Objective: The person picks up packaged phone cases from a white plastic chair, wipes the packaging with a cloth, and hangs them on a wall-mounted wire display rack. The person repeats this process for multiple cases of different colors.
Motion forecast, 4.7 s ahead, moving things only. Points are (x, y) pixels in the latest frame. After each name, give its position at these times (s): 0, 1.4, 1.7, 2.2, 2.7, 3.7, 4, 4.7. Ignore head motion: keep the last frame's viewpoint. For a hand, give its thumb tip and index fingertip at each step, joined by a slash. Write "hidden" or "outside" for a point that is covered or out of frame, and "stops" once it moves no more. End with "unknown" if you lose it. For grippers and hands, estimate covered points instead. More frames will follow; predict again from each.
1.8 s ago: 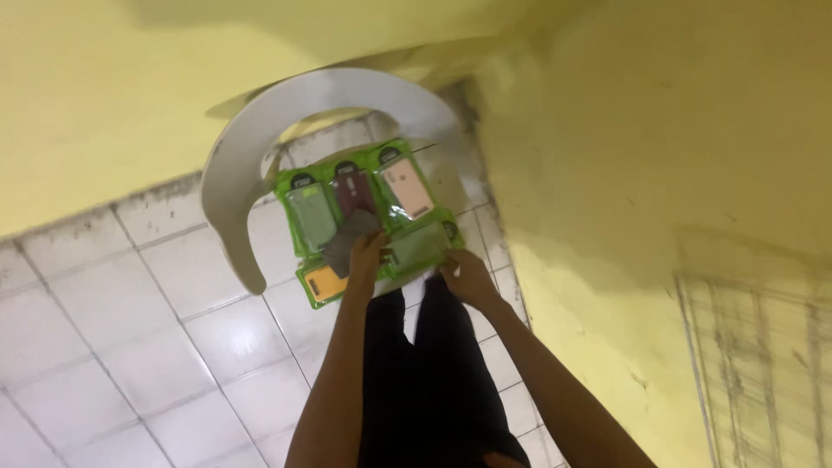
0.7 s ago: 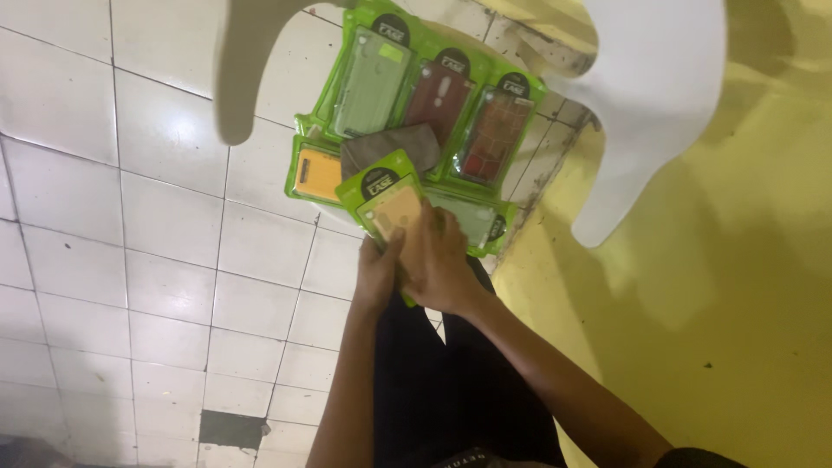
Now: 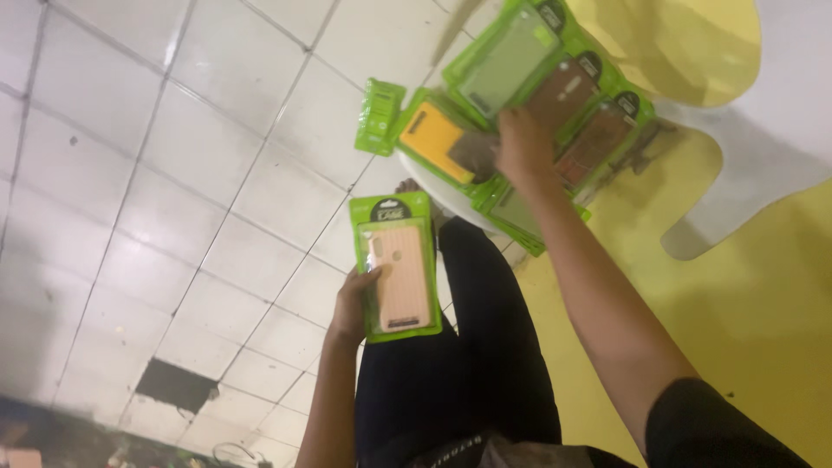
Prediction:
pink ribbed phone case in green package: (398, 269) (347, 172) (331, 175) (233, 50) (221, 143) (326, 211) (399, 245) (391, 393)
gray-brown wiping cloth: (477, 153) hidden hidden hidden hidden (462, 421) (554, 193) (588, 155)

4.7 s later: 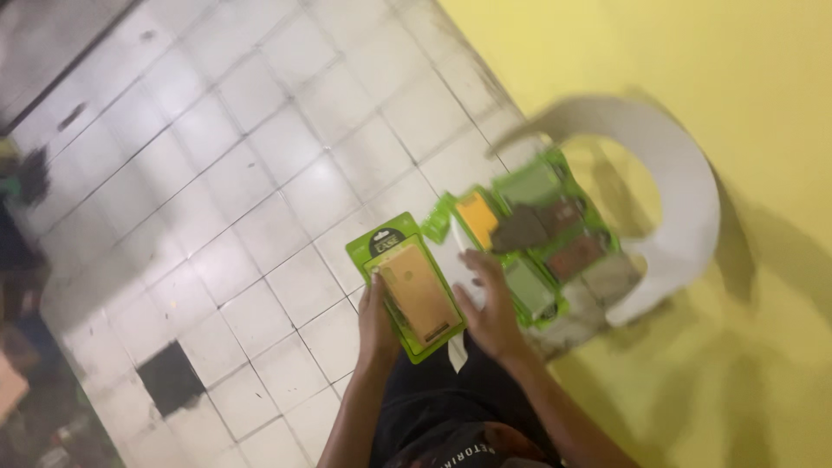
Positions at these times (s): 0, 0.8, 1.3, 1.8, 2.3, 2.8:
pink ribbed phone case in green package: (408, 289) (146, 307) (76, 192) outside outside outside
left hand: (372, 278)/(395, 271) (127, 337)/(87, 297) (41, 219)/(26, 198) outside outside outside
right hand: (459, 291)/(466, 261) (165, 304)/(165, 281) (123, 206)/(124, 195) outside outside outside

